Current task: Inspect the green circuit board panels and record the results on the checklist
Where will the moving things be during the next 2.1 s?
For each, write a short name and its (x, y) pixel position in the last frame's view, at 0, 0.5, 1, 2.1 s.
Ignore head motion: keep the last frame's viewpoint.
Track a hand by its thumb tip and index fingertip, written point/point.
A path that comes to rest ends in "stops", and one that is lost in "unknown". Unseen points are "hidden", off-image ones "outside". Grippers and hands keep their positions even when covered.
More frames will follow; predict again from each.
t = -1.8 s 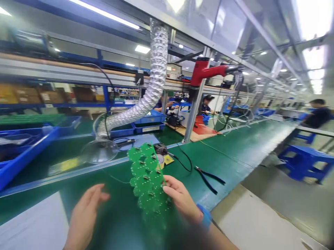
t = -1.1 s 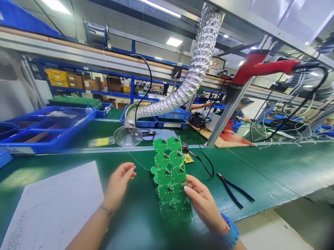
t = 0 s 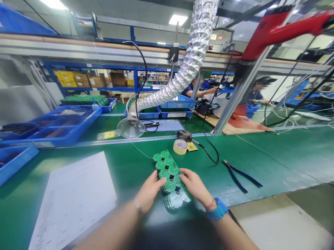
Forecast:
stack of long green circuit board panels: (170, 178) (169, 177) (161, 178) (7, 201)
left hand: (167, 178)/(166, 170) (168, 172)/(164, 169) (165, 175)/(156, 167) (10, 194)/(15, 195)
right hand: (179, 175)/(176, 171) (170, 173)/(169, 173) (162, 178)/(163, 171) (92, 241)/(87, 220)

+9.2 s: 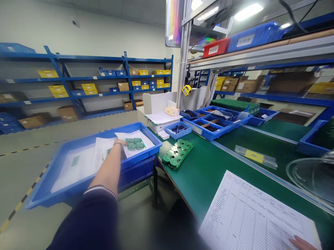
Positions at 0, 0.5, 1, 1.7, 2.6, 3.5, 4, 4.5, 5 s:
white checklist sheet with grid: (256, 221) (256, 221) (257, 245) outside (282, 214) stops
white printed forms: hidden hidden (158, 124) (213, 190) stops
green four-board panel with edge rail: hidden hidden (172, 127) (213, 186) (209, 186) stops
green panel of round boards: hidden hidden hidden hidden (233, 171) outside stops
green circuit panel with black components: (119, 151) (119, 151) (119, 151) (119, 151) (119, 151) (119, 151) (123, 151) (122, 150) (142, 134)
green circuit panel with black components: (119, 151) (119, 151) (119, 151) (119, 151) (119, 151) (119, 151) (123, 151) (122, 151) (139, 134)

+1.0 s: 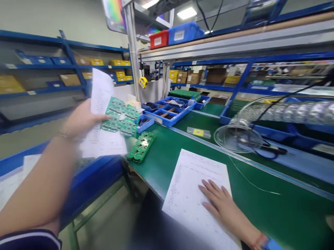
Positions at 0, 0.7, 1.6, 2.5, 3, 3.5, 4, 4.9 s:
white checklist sheet with grid: (201, 194) (236, 211) (229, 207) stops
white printed forms: (104, 122) (173, 167) stops
green four-board panel with edge rail: (120, 122) (172, 165) stops
green panel of round boards: hidden hidden (183, 148) (243, 224) stops
green circuit panel with black components: (72, 163) (72, 163) (72, 163) (72, 163) (78, 161) (77, 161) (92, 136) (207, 170)
green circuit panel with black components: (72, 163) (72, 163) (72, 163) (72, 163) (78, 161) (77, 161) (93, 136) (270, 188)
left hand: (111, 118)/(107, 104) (166, 155)/(165, 153) (189, 162)/(177, 148) (150, 150)/(145, 148) (67, 161)/(64, 158) (73, 155)/(70, 156) (94, 135)/(95, 136) (209, 166)/(207, 164)
right hand: (205, 202)/(200, 185) (244, 229)/(235, 206) (256, 226)/(247, 205) unknown

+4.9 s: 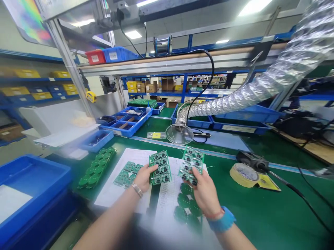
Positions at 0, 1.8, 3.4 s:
green circuit panel with black components: (160, 167) (133, 142) (133, 142)
green circuit panel with black components: (192, 165) (43, 181) outside
white paper sheet: (11, 201) outside outside
left hand: (158, 164)/(158, 162) outside (46, 222)/(54, 208)
right hand: (192, 167)/(189, 166) (47, 179)/(57, 171) (141, 157)/(145, 155)

